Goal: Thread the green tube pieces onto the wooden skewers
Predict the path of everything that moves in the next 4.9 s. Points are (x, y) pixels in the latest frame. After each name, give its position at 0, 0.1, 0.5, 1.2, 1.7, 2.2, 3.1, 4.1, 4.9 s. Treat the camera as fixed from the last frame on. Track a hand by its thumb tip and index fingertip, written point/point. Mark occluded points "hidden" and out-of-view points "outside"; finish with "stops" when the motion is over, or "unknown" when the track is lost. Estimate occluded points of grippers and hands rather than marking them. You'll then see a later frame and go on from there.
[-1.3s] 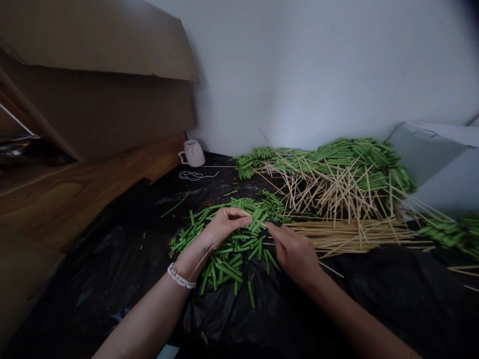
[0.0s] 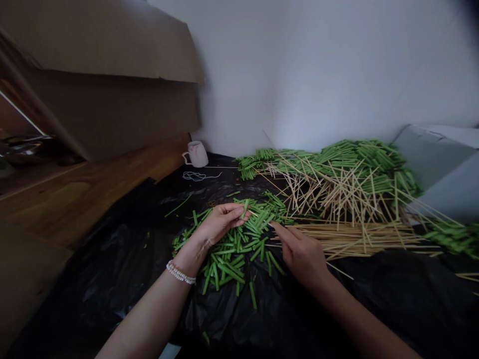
green tube piece: (245, 209) (246, 209) (247, 210) (249, 215) (256, 218) (262, 211) (259, 216) (258, 218) (257, 220)
green tube piece: hidden hidden hidden hidden hidden hidden (248, 208) (249, 213) (253, 218)
left hand: (246, 210)/(248, 208) (246, 210)/(249, 208) (247, 212)/(249, 210) (248, 215)/(247, 213) (254, 221)/(253, 218) (254, 235)/(253, 234) (248, 211)/(250, 207) (249, 215)/(251, 215) (250, 218)/(251, 221)

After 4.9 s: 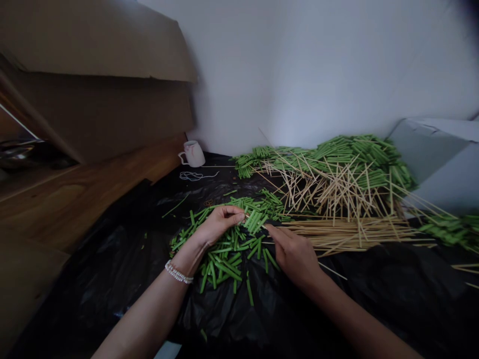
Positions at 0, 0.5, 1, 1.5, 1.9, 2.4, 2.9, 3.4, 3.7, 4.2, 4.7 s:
wooden skewer: (264, 225) (264, 225) (268, 221) (267, 222) (266, 223) (266, 224) (265, 225) (264, 225) (265, 226) (264, 223) (265, 205)
green tube piece: (256, 220) (256, 219) (260, 215) (258, 216) (258, 218) (257, 219) (257, 221) (256, 220) (256, 221) (256, 218) (231, 194)
green tube piece: (253, 218) (253, 217) (257, 213) (255, 214) (255, 216) (254, 217) (254, 219) (253, 218) (253, 219) (253, 216) (228, 192)
green tube piece: (249, 216) (249, 216) (254, 211) (252, 212) (252, 214) (251, 216) (251, 217) (250, 217) (250, 217) (250, 214) (224, 191)
green tube piece: hidden hidden hidden hidden (237, 207) (240, 211) (243, 213) (245, 215) (247, 216) (247, 212) (220, 189)
left hand: (246, 216)/(247, 219) (247, 217)/(248, 218) (227, 221)/(240, 220) (235, 216)/(239, 216) (238, 207)/(240, 202) (241, 211)/(243, 207) (245, 213)/(246, 209) (246, 214)/(245, 216) (246, 215)/(245, 217) (246, 217)/(245, 210) (221, 194)/(216, 190)
right hand: (278, 239)/(264, 226) (277, 238)/(264, 224) (281, 234)/(269, 220) (279, 235)/(267, 221) (279, 235)/(266, 222) (278, 237)/(265, 223) (277, 238)/(264, 224) (278, 238)/(265, 224) (278, 238)/(264, 224) (276, 233)/(265, 221) (297, 217)/(292, 216)

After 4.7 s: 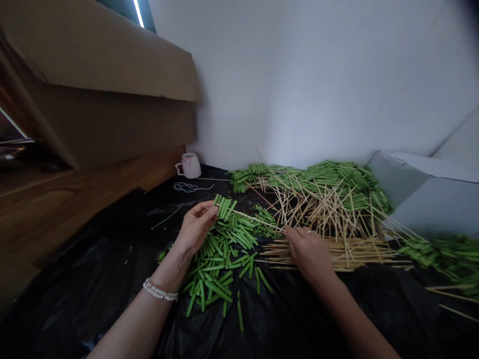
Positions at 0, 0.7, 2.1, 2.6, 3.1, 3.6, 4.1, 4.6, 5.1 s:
wooden skewer: (260, 221) (296, 184) hidden hidden hidden hidden hidden hidden hidden
wooden skewer: hidden hidden hidden hidden (317, 254) (273, 263) (270, 263) (263, 267) (273, 252)
left hand: (219, 209)/(213, 204) (230, 218)/(230, 210) (228, 218)/(233, 217) (231, 220)/(235, 218) (230, 219)/(234, 218) (239, 243)/(246, 237) (243, 241)/(243, 240) (242, 236)/(248, 235) (245, 232)/(242, 230)
right hand: (290, 236)/(285, 234) (310, 214)/(312, 221) (309, 228)/(309, 231) (327, 250)/(319, 253) (315, 256)/(310, 260) (261, 265)/(250, 256) (265, 265)/(255, 252) (264, 272)/(252, 258) (275, 256)/(261, 239)

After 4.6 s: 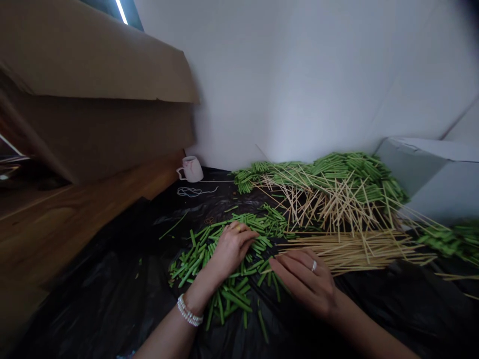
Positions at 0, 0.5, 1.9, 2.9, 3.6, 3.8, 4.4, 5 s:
wooden skewer: (283, 271) (291, 254) (294, 251) (294, 253) (296, 257) (296, 257) (298, 239) (298, 239)
green tube piece: hidden (254, 232) (266, 236) (266, 236) (263, 238) (265, 239) (280, 229) (280, 229)
green tube piece: hidden hidden hidden hidden hidden hidden (264, 257) (265, 246)
left hand: (255, 239)/(260, 236) (258, 234)/(255, 232) (267, 243)/(270, 236) (265, 243)/(265, 237) (263, 243)/(261, 238) (267, 248)/(265, 244) (272, 265)/(269, 258) (266, 250)/(268, 248)
right hand: (284, 276)/(270, 263) (294, 258)/(278, 242) (290, 253)/(277, 240) (290, 253)/(278, 240) (290, 257)/(278, 247) (287, 259)/(276, 252) (296, 243)/(287, 235) (297, 244)/(287, 233)

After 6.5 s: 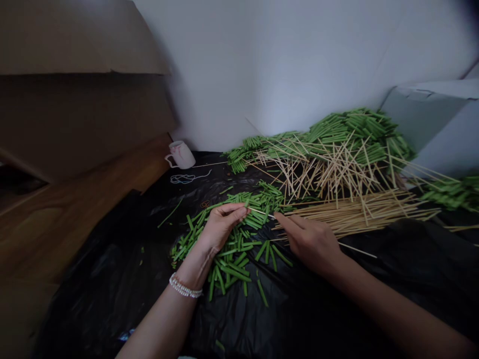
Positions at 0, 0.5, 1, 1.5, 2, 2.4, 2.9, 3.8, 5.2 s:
wooden skewer: (284, 219) (282, 221) (283, 225) (282, 226) (294, 210) (291, 213) (291, 210) (283, 221) (282, 226)
green tube piece: (266, 213) (264, 215) (263, 218) (262, 218) (277, 203) (274, 205) (276, 202) (267, 214) (267, 218)
green tube piece: (246, 206) (246, 207) (248, 211) (259, 216) (274, 202) (271, 204) (273, 201) (264, 213) (264, 217)
green tube piece: hidden hidden hidden hidden (268, 251) (267, 248) (251, 212) (243, 206) (248, 209)
left hand: (249, 211)/(247, 206) (247, 210)/(246, 207) (250, 214)/(247, 210) (260, 223)/(258, 218) (265, 246)/(278, 248) (266, 251)/(271, 249) (255, 215)/(259, 215) (246, 209)/(244, 206) (250, 213)/(247, 211)
right hand: (289, 226)/(275, 215) (285, 228)/(272, 217) (283, 229)/(270, 223) (275, 230)/(265, 226) (294, 215)/(282, 206) (292, 218)/(279, 207) (292, 216)/(280, 205) (287, 227)/(273, 216) (283, 229)/(270, 221)

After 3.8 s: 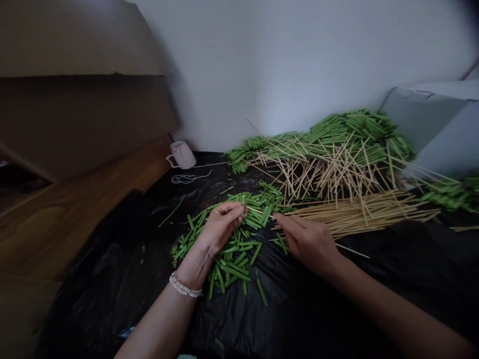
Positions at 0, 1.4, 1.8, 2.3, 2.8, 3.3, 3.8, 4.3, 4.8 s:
wooden skewer: (283, 221) (282, 226) (280, 228) (291, 213) (291, 211) (281, 220) (282, 221) stops
green tube piece: (267, 214) (266, 218) (263, 220) (275, 205) (277, 203) (267, 215) stops
green tube piece: (264, 213) (264, 217) (260, 219) (272, 204) (274, 202) (265, 214) stops
green tube piece: (243, 205) (248, 209) (258, 217) (269, 203) (271, 200) (262, 213) stops
green tube piece: hidden hidden (257, 253) (257, 252) (252, 221) (241, 205) (244, 206) (246, 209) (247, 210)
left hand: (246, 209)/(244, 206) (250, 213)/(248, 211) (258, 219)/(255, 219) (268, 255)/(254, 247) (258, 223)/(256, 223) (242, 206)/(243, 207) (245, 208)/(246, 208) (247, 211)/(247, 210) (250, 213)/(249, 212)
right hand: (287, 227)/(273, 216) (283, 229)/(270, 221) (278, 230)/(267, 223) (292, 218)/(280, 210) (293, 217)/(281, 206) (287, 227)/(272, 216) (287, 227)/(273, 217) (286, 230)/(272, 220) (284, 230)/(270, 220)

